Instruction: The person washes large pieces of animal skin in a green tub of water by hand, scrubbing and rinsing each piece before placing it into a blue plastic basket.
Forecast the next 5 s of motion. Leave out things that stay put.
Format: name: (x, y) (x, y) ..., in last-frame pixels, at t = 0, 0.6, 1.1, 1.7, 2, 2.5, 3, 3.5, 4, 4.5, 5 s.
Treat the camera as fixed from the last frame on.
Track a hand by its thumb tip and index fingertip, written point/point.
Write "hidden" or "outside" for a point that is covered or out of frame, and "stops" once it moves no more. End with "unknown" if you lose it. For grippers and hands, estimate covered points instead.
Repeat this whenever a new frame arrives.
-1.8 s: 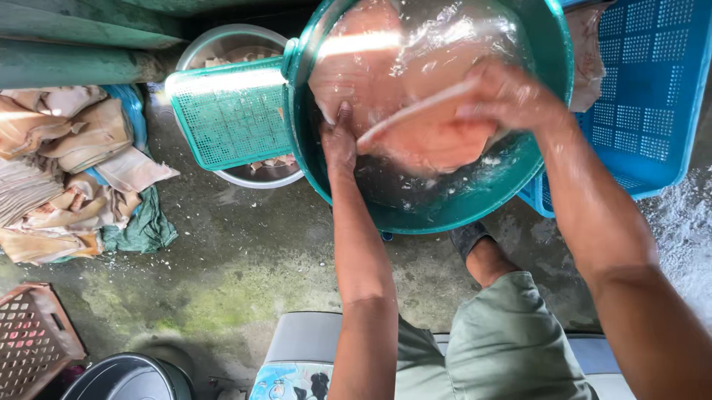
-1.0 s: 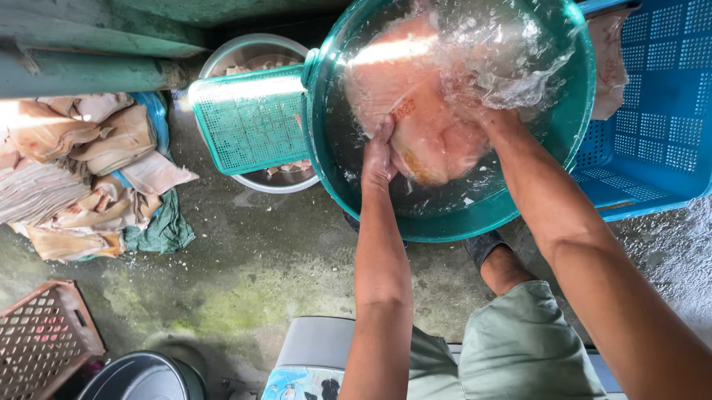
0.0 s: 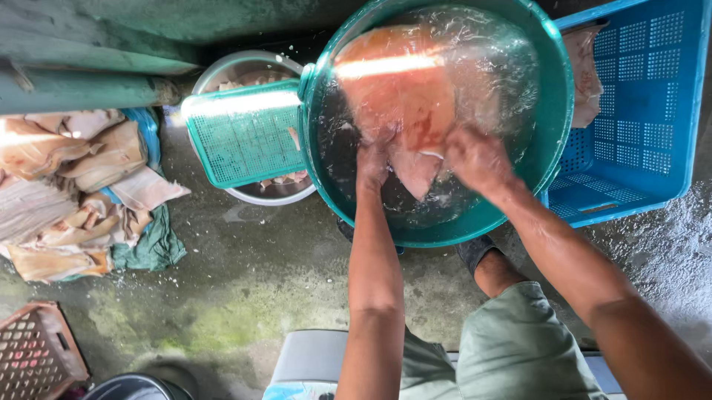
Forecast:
pale pink skin slab: (478, 91) (470, 110) (460, 101) (433, 162) (400, 103) (420, 95) (411, 102) (407, 122) (447, 91) (474, 98) (493, 104)
orange-tan skin slab: (398, 89) (390, 91) (379, 86) (394, 77) (410, 44) hidden hidden hidden (433, 52) (450, 80) (462, 86)
left hand: (391, 127)/(391, 119) (370, 118)/(363, 106) (359, 116)/(358, 109) (362, 129)/(364, 122) (370, 129)/(379, 124) (383, 129)/(385, 124) (385, 132)/(386, 130) (388, 144)/(365, 110) (407, 141)/(406, 117) (421, 134)/(423, 103) (434, 137)/(433, 97)
right hand: (454, 144)/(454, 146) (439, 143)/(436, 138) (431, 151)/(421, 144) (471, 143)/(459, 136) (438, 65)/(446, 41) (406, 124)/(393, 101) (435, 106)/(433, 75) (434, 130)/(446, 88) (489, 130)/(519, 84) (502, 127)/(531, 115) (517, 133)/(546, 121)

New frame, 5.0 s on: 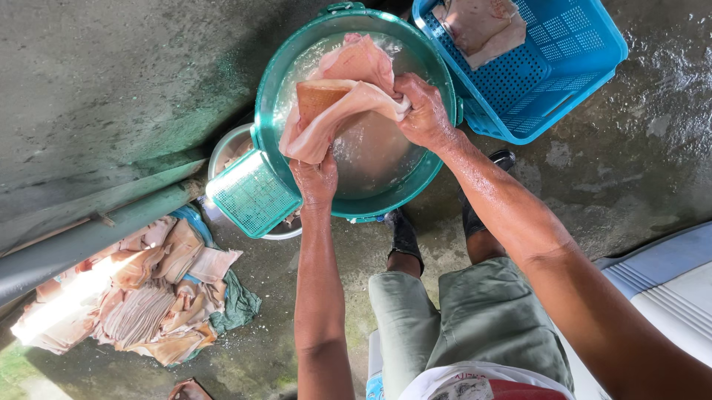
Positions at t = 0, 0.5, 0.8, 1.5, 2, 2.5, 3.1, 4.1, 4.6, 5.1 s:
pale pink skin slab: (347, 98) (364, 85) (420, 55) (469, 23) (449, 55) (451, 28) stops
orange-tan skin slab: (318, 100) (334, 91) (393, 61) outside hidden hidden hidden hidden hidden hidden
stack of pink fatty skin slabs: hidden hidden hidden (349, 134) (349, 134) (349, 134) (349, 134) (377, 146) (393, 143) (395, 146)
left hand: (328, 140)/(305, 118) (343, 129)/(322, 106) (386, 111)/(376, 83) (458, 55)/(430, 46) (435, 78)/(405, 77) (471, 31)/(451, 3) (338, 139)/(312, 121) (349, 140)/(360, 145) (371, 140)/(383, 155) (375, 140)/(388, 150)
right hand: (380, 105)/(388, 88) (396, 91)/(408, 74) (449, 72)/(469, 54) (492, 28)/(494, 5) (453, 73)/(456, 42) (467, 27)/outside (363, 144)/(351, 115) (362, 123)/(354, 105) (407, 120)/(415, 113) (411, 132)/(402, 124)

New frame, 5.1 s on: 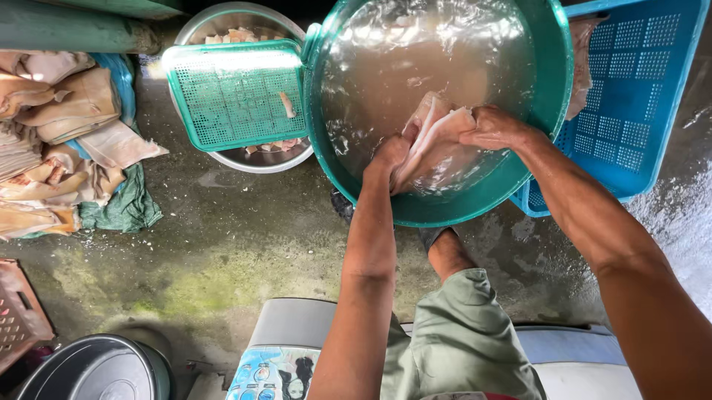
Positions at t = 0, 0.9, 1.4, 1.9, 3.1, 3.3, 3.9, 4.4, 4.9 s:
stack of pink fatty skin slabs: (432, 142) (441, 117) (439, 103) (437, 80) (417, 80) (418, 75) (412, 81) (412, 92) (417, 112)
left hand: (415, 122)/(413, 138) (400, 107)/(409, 119) (421, 132)/(422, 121) (418, 119)/(408, 100) (401, 125)/(396, 104) (402, 127)/(398, 107) (396, 119)/(380, 91) (374, 115)/(369, 100) (373, 108)/(372, 105)
right hand: (462, 141)/(456, 125) (444, 119)/(492, 88) (418, 154)/(456, 96) (420, 129)/(428, 101) (454, 52)/(461, 58) (449, 35)/(457, 38) (435, 48)/(452, 48) (444, 75)/(454, 81) (476, 108)/(462, 84)

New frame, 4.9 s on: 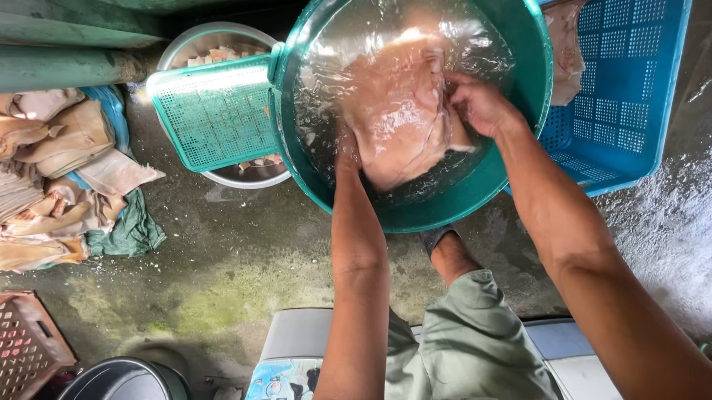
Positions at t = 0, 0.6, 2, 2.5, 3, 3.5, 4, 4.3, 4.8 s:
stack of pink fatty skin slabs: (398, 111) (396, 116) (388, 148) (400, 112) (395, 108) (404, 127) (413, 146) (410, 152) (410, 146)
long peach skin piece: hidden (451, 154) (455, 201) (461, 133) (498, 147) (485, 60) stops
left hand: (356, 111)/(355, 108) (400, 130)/(359, 99) (385, 145)/(373, 93) (394, 137)/(381, 95) (358, 133)/(342, 96) (367, 126)/(366, 123) (382, 137)/(384, 129) (378, 134)/(360, 117) (392, 118)/(382, 113)
right hand: (456, 101)/(440, 78) (421, 138)/(408, 110) (416, 183)/(406, 168) (409, 165)/(421, 135) (455, 131)/(449, 112) (402, 106)/(415, 48) (401, 127)/(395, 95) (408, 139)/(397, 120) (423, 155)/(407, 145)

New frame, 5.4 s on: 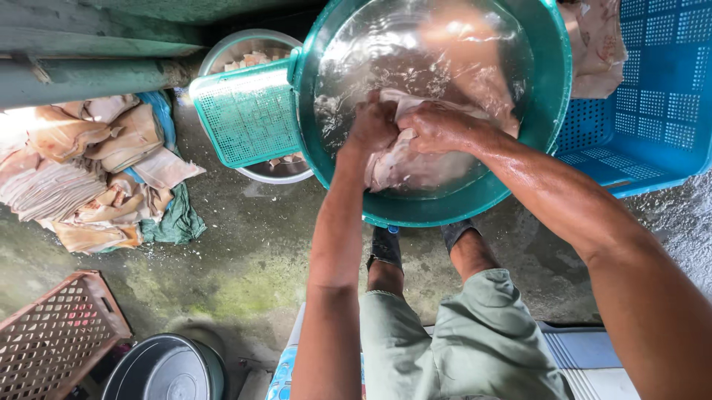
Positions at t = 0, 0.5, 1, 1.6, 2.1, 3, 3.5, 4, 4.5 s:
stack of pink fatty skin slabs: (423, 144) (435, 135) (444, 141) (450, 132) (439, 142) (428, 143) (423, 141) (398, 104) (448, 100)
red-streaked pale skin slab: hidden hidden hidden hidden hidden (510, 110) (420, 47) stops
left hand: (397, 118)/(401, 113) (412, 124)/(401, 111) (429, 139)/(408, 105) (423, 124)/(403, 94) (454, 125)/(464, 95) (442, 139)/(442, 117) (423, 131)/(427, 122) (389, 114)/(353, 95) (409, 107)/(397, 93)
right hand: (413, 145)/(406, 134) (428, 181)/(410, 171) (447, 201)/(437, 184) (471, 142)/(461, 143) (451, 174)/(456, 166) (557, 97)/(558, 79) (456, 122)/(459, 109) (426, 113)/(424, 106) (481, 72)/(480, 61)

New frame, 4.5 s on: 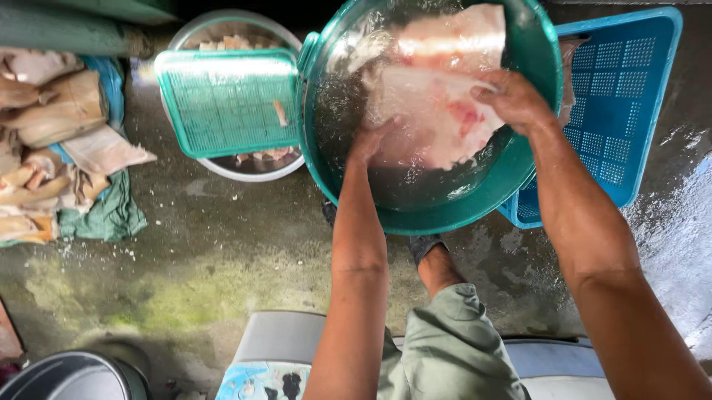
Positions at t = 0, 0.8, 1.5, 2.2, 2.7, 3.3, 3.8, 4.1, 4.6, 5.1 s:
stack of pink fatty skin slabs: (434, 117) (442, 137) (426, 133) (424, 138) (367, 158) (383, 155) (419, 173) (425, 166) (415, 134) (416, 138)
whitish pink skin slab: hidden hidden (475, 88) (484, 101) (481, 94) (481, 94) (473, 96) (478, 109) (494, 112) (475, 86)
left hand: (396, 118)/(383, 104) (417, 131)/(388, 118) (403, 127)/(383, 116) (396, 127)/(374, 113) (377, 126)/(371, 115) (390, 138)/(390, 130) (404, 160)/(412, 159) (406, 163)/(404, 145) (408, 163)/(410, 157) (421, 133)/(426, 132)
right hand: (470, 94)/(469, 85) (506, 86)/(468, 93) (489, 82)/(444, 89) (464, 80)/(416, 88) (394, 100)/(390, 88) (374, 137)/(381, 105) (472, 102)/(482, 67) (461, 107)/(462, 101) (473, 147)/(480, 138) (427, 150)/(455, 98)

